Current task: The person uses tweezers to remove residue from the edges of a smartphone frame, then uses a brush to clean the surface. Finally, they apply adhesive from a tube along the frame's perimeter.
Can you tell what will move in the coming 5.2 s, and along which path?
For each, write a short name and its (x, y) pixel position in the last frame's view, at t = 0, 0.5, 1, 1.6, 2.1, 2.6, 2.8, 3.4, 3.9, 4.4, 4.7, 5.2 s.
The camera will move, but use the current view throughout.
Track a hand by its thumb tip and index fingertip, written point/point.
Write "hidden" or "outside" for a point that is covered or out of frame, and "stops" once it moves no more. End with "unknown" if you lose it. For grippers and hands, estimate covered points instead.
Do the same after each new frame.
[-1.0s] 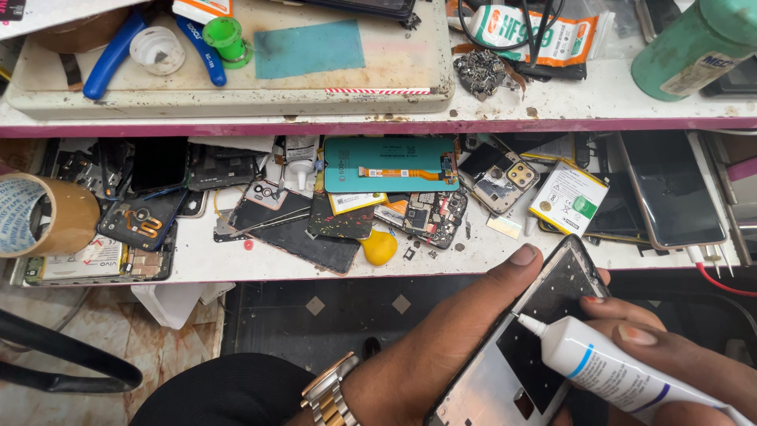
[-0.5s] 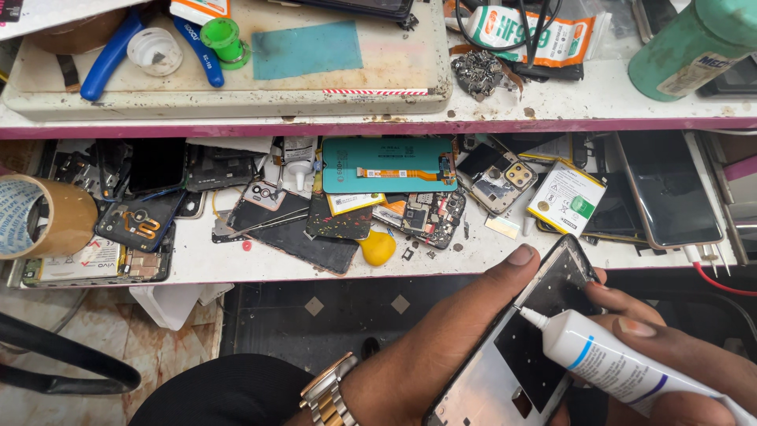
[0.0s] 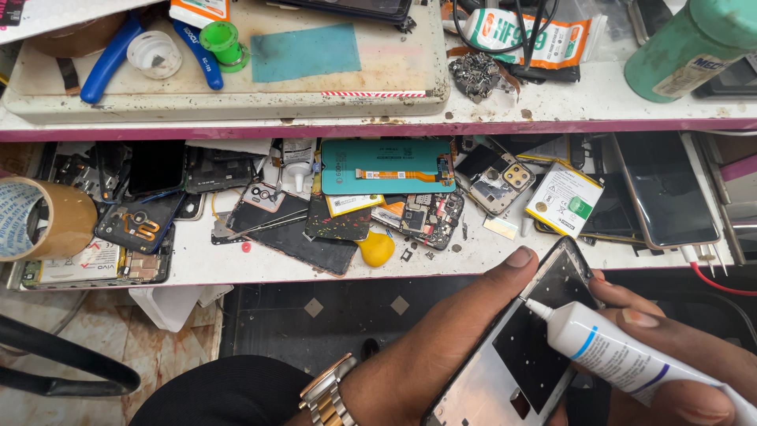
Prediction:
smartphone frame: (518, 353) (517, 355) (518, 356) (520, 358) (521, 347) (511, 313) (510, 304) (516, 302) (513, 301) stops
white adhesive tube: (636, 366) (642, 363) (647, 355) (657, 344) (710, 354) (631, 410) (612, 415) (576, 413) (578, 415) stops
left hand: (531, 259)/(588, 322) (529, 264)/(586, 330) (524, 262)/(582, 329) (518, 263)/(572, 331) (515, 245)/(579, 299) (501, 235)/(550, 275) (491, 232)/(548, 261) (496, 235)/(558, 267) (492, 236)/(556, 267) (492, 235)/(551, 263) stops
right hand: (620, 304)/(599, 313) (632, 304)/(602, 306) (664, 311)/(630, 289) (704, 326)/(669, 291) (693, 313)/(630, 320) (620, 344)/(582, 334) (650, 404)/(609, 382) (560, 380)/(527, 371) (604, 409)/(556, 370) (602, 410)/(558, 371) (607, 406)/(561, 369) (597, 414)/(559, 377)

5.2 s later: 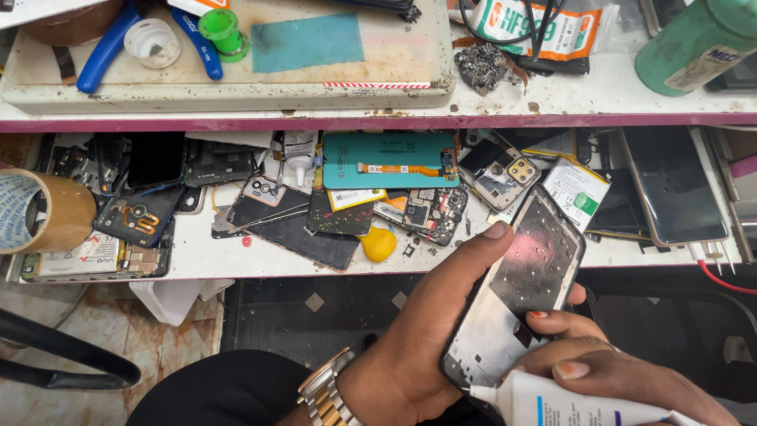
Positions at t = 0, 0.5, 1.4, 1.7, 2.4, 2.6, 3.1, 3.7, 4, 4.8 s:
smartphone frame: (513, 296) (506, 291) (489, 279) (486, 278) (481, 279) (483, 282) (524, 282) (531, 316) (517, 327) (511, 328)
white adhesive tube: (585, 413) (587, 413) (593, 412) (596, 413) (604, 414) (606, 415) (733, 358) (703, 374) (657, 364) (655, 361)
left hand: (493, 228)/(554, 260) (486, 222)/(552, 251) (465, 212)/(533, 235) (460, 205)/(529, 228) (457, 204)/(528, 233) (461, 209)/(528, 233) (509, 238)/(521, 202) (589, 370)/(469, 244) (453, 322)/(484, 284) (481, 347)/(485, 287)
right hand: (599, 412)/(561, 374) (642, 402)/(575, 376) (652, 391)/(572, 361) (646, 393)/(570, 368) (653, 397)/(580, 375) (654, 389)/(580, 371) (754, 381)/(689, 321) (674, 317)/(657, 282) (632, 313)/(616, 285) (626, 307)/(620, 285)

